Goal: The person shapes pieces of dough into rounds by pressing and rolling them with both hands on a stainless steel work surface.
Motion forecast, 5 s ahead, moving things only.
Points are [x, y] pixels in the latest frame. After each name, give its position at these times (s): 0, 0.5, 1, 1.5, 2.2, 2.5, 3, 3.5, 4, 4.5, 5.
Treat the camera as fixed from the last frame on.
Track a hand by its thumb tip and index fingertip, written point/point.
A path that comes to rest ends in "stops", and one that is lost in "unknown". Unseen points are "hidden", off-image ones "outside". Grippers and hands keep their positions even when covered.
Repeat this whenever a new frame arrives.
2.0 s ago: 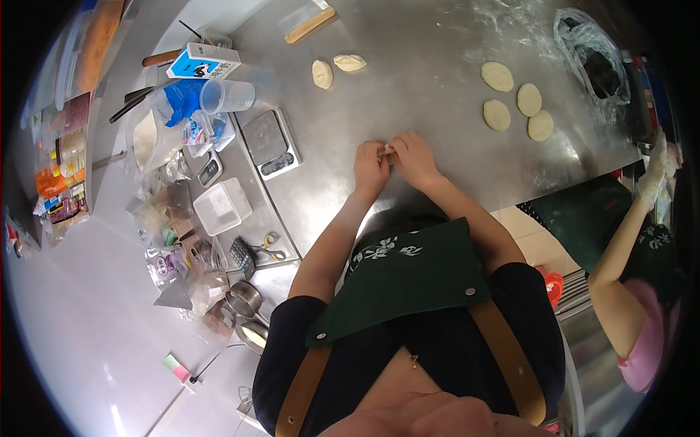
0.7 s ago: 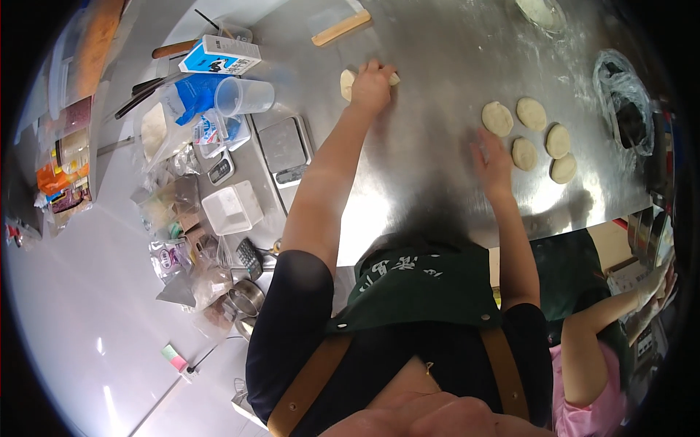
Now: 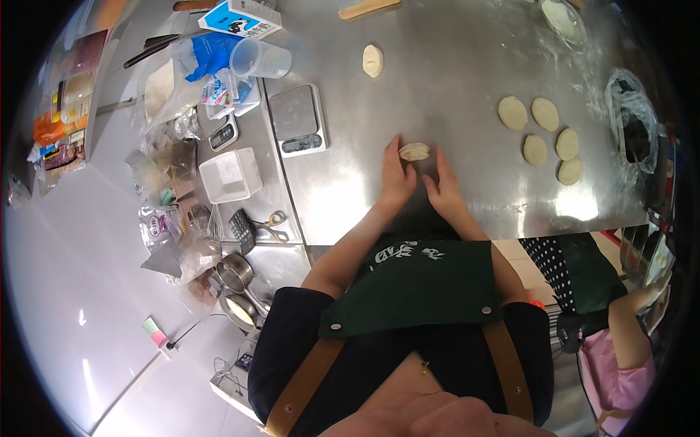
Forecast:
pale dough piece: [415, 152] [416, 151] [416, 151] [415, 149] [416, 148] [416, 147] [413, 149] [415, 162] [436, 171] [453, 182] [465, 175]
left hand: [408, 165]/[401, 138] [406, 173]/[406, 143] [409, 176]/[411, 147] [413, 179]/[410, 149] [415, 174]/[410, 145] [416, 171]/[411, 142] [401, 144]/[396, 131] [408, 163]/[405, 156] [432, 167]/[433, 160] [443, 170]/[453, 159] [452, 168]/[454, 155]
right hand: [426, 177]/[439, 147] [421, 176]/[422, 150] [420, 176]/[415, 151] [418, 179]/[415, 153] [417, 178]/[416, 147] [416, 175]/[415, 145] [428, 148]/[432, 134] [425, 163]/[429, 152] [430, 178]/[428, 167] [452, 180]/[447, 169] [467, 174]/[467, 161]

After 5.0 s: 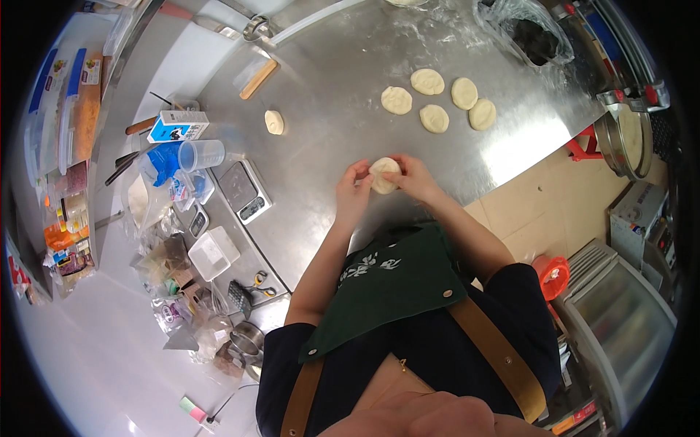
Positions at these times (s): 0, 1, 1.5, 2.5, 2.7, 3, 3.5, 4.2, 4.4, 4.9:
pale dough piece: [384, 175] [484, 76] [402, 152] [392, 137] stops
pale dough piece: [275, 122] [275, 122] [275, 122] [275, 122] [275, 122] [278, 120] [338, 167] [342, 176] stops
left hand: [368, 175]/[366, 163] [335, 180]/[333, 173] [396, 154]/[396, 150] [387, 139]/[386, 136] [321, 126]/[304, 121] [288, 116]/[269, 115] [340, 171]/[340, 157] [347, 200]/[329, 173] [350, 203]/[342, 176] [354, 197]/[341, 173]
right hand: [385, 173]/[383, 162] [478, 73]/[479, 67] [403, 156]/[404, 141] [397, 134]/[386, 123] [404, 132]/[396, 121] [393, 150]/[388, 141] [382, 173]/[378, 165] [362, 193]/[354, 167] [363, 195]/[347, 176] [361, 191]/[346, 172]

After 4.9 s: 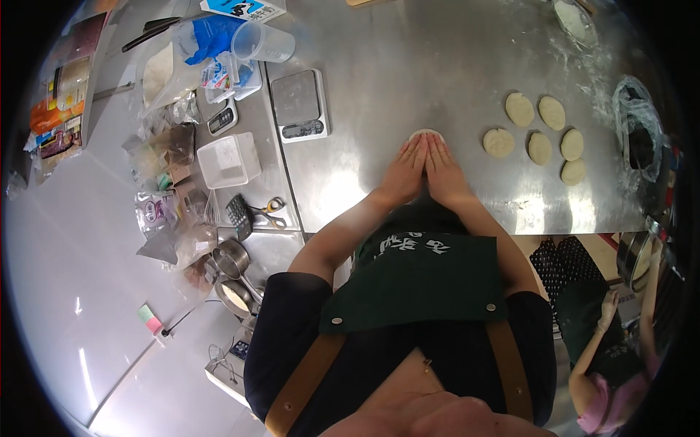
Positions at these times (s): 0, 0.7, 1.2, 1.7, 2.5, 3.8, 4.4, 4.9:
pale dough piece: [425, 141] [426, 143] [427, 142] [432, 145] [425, 146] [548, 125] [538, 69] [479, 116]
left hand: [420, 169]/[422, 139] [423, 170]/[420, 140] [422, 170]/[419, 140] [424, 166]/[414, 136] [410, 147]/[409, 129] [427, 162]/[423, 153] [439, 167]/[433, 159] [464, 115]/[464, 107]
right hand: [431, 167]/[426, 141] [426, 172]/[425, 142] [423, 173]/[424, 141] [418, 169]/[417, 141] [431, 162]/[435, 134] [536, 125]/[539, 121] [529, 66]/[528, 61] [484, 114]/[489, 94]

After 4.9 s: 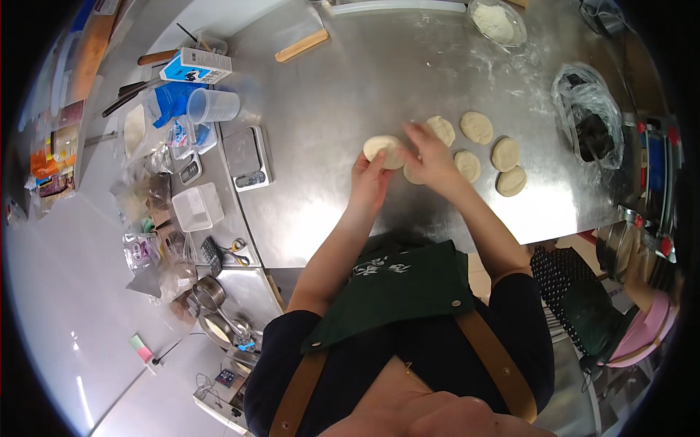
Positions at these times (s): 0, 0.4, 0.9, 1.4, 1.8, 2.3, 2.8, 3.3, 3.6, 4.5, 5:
pale dough piece: [384, 152] [356, 175] [355, 158] [350, 177] [362, 183] [377, 170] [360, 177] [378, 186] [373, 206] [376, 183] [378, 183]
left hand: [380, 150]/[383, 142] [351, 172]/[352, 164] [336, 157]/[350, 148] [339, 183]/[346, 169] [344, 180]/[360, 172] [339, 175]/[348, 167] [350, 175]/[361, 166] [369, 205]/[368, 184] [357, 194]/[360, 186] [355, 195]/[349, 184] [346, 209]/[345, 201]
right hand: [400, 146]/[407, 124] [457, 74]/[482, 55] [417, 127]/[434, 102] [395, 172]/[382, 169] [401, 166]/[395, 159] [399, 153]/[373, 154] [370, 169]/[378, 155] [398, 169]/[375, 167] [384, 188]/[366, 189] [382, 202]/[389, 172] [424, 154]/[446, 135]

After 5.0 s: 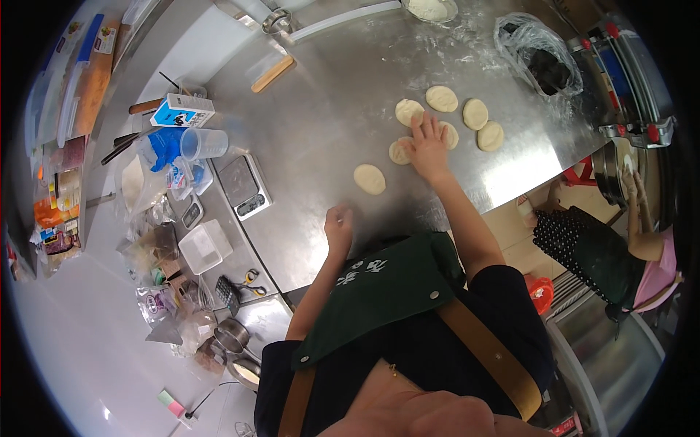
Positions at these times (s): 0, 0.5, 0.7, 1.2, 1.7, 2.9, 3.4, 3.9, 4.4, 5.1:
pale dough piece: [370, 179] [370, 179] [369, 178] [371, 177] [373, 177] [374, 180] [377, 183] [370, 190] [360, 203] [356, 209]
left hand: [347, 213]/[344, 207] [343, 179]/[337, 174] [344, 179]/[338, 173] [347, 188]/[343, 181] [353, 179]/[350, 171] [366, 170]/[363, 162] [370, 185]/[367, 178] [363, 189]/[367, 179] [352, 200]/[359, 187] [344, 207]/[353, 192]
right hand: [403, 139]/[416, 115] [390, 177]/[392, 157] [366, 206]/[363, 176] [366, 206]/[366, 174] [368, 210]/[365, 179] [382, 203]/[391, 179] [389, 187]/[394, 171] [372, 193]/[365, 183] [365, 206]/[363, 191] [355, 208]/[354, 198]

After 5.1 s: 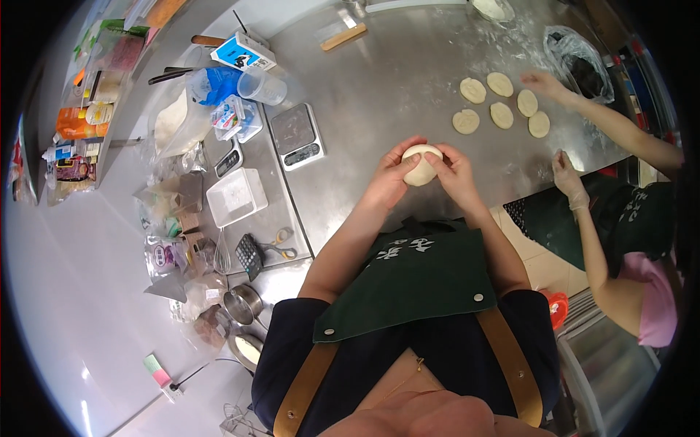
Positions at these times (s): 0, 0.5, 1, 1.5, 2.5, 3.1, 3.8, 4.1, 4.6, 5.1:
pale dough piece: [421, 164] [427, 162] [443, 153] [449, 154] [468, 147] [465, 149] [462, 148] stops
left hand: [416, 154]/[424, 142] [422, 149]/[429, 138] [435, 150]/[437, 143] [447, 146]/[443, 138] [454, 143]/[447, 132] [454, 141]/[447, 132] [452, 136]/[444, 128] stops
right hand: [424, 158]/[423, 151] [429, 165]/[433, 157] [448, 153]/[448, 142] [456, 145]/[452, 135] [468, 137]/[460, 127] [466, 136]/[460, 128] [466, 138]/[460, 130] [465, 137]/[460, 127] [458, 142]/[455, 132] [449, 150]/[448, 138]

